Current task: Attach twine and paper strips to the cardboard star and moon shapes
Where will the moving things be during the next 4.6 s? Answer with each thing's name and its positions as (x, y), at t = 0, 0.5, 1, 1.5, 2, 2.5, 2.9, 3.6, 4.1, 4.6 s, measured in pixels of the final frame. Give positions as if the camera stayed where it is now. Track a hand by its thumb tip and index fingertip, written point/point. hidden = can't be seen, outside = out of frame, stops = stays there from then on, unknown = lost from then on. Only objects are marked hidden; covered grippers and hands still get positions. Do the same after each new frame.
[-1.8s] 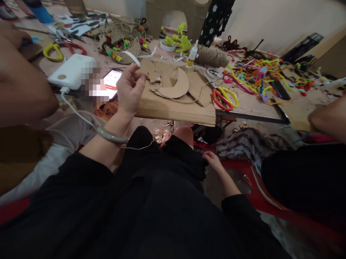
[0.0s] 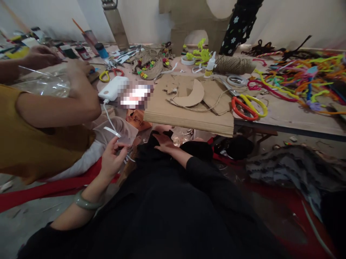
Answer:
white paper tape strip: (112, 132) (136, 99) (178, 77) (191, 50) (184, 57) (185, 60) (186, 62) stops
left hand: (127, 147)/(121, 136) (148, 122)/(144, 108) (178, 86)/(180, 86) (192, 54)/(194, 57) (186, 63)/(188, 63) (188, 64)/(190, 65) (189, 64)/(190, 67) (189, 66)/(191, 67) (188, 69)/(193, 69) (190, 65)/(191, 68)
right hand: (155, 146)/(152, 136) (172, 153)/(167, 145) (324, 17)/(279, 32) (194, 47)/(192, 48) (189, 60)/(185, 61) (190, 63)/(185, 64) (192, 64)/(187, 65) stops

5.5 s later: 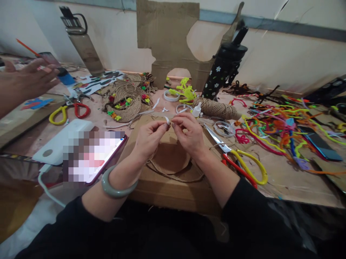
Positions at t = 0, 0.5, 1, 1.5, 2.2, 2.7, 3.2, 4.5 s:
white paper tape strip: (167, 120) (167, 121) (171, 126) (162, 121) (170, 126) stops
left hand: (170, 124)/(172, 126) (169, 125)/(170, 127) (171, 126)/(170, 132) (164, 119)/(165, 127) (172, 128)/(170, 129) (171, 126)/(170, 129) (171, 127)/(169, 130) (172, 129)/(170, 129)
right hand: (175, 124)/(169, 123) (172, 126)/(167, 126) (172, 127)/(162, 122) (170, 125)/(170, 129) (171, 125)/(171, 128) (171, 125)/(171, 128) (174, 123)/(173, 122) (172, 126)/(168, 126)

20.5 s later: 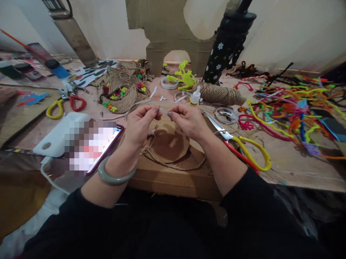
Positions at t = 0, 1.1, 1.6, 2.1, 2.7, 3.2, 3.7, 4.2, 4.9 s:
white paper tape strip: (164, 113) (162, 114) (149, 147) (147, 150) (147, 148) (151, 148) (157, 149) (154, 151) (165, 138)
left hand: (159, 108)/(159, 113) (130, 150)/(134, 144) (146, 168)/(147, 160) (145, 168)/(147, 158) (147, 168)/(149, 161) (150, 164)/(153, 151) (153, 161)/(152, 152) (141, 149)/(143, 145) (165, 137)/(160, 140)
right hand: (168, 113)/(167, 118) (166, 116)/(164, 117) (153, 146)/(153, 148) (152, 148)/(152, 152) (152, 147)/(153, 148) (157, 146)/(159, 148) (156, 151)/(158, 145) (162, 151)/(158, 147) (173, 135)/(167, 124)

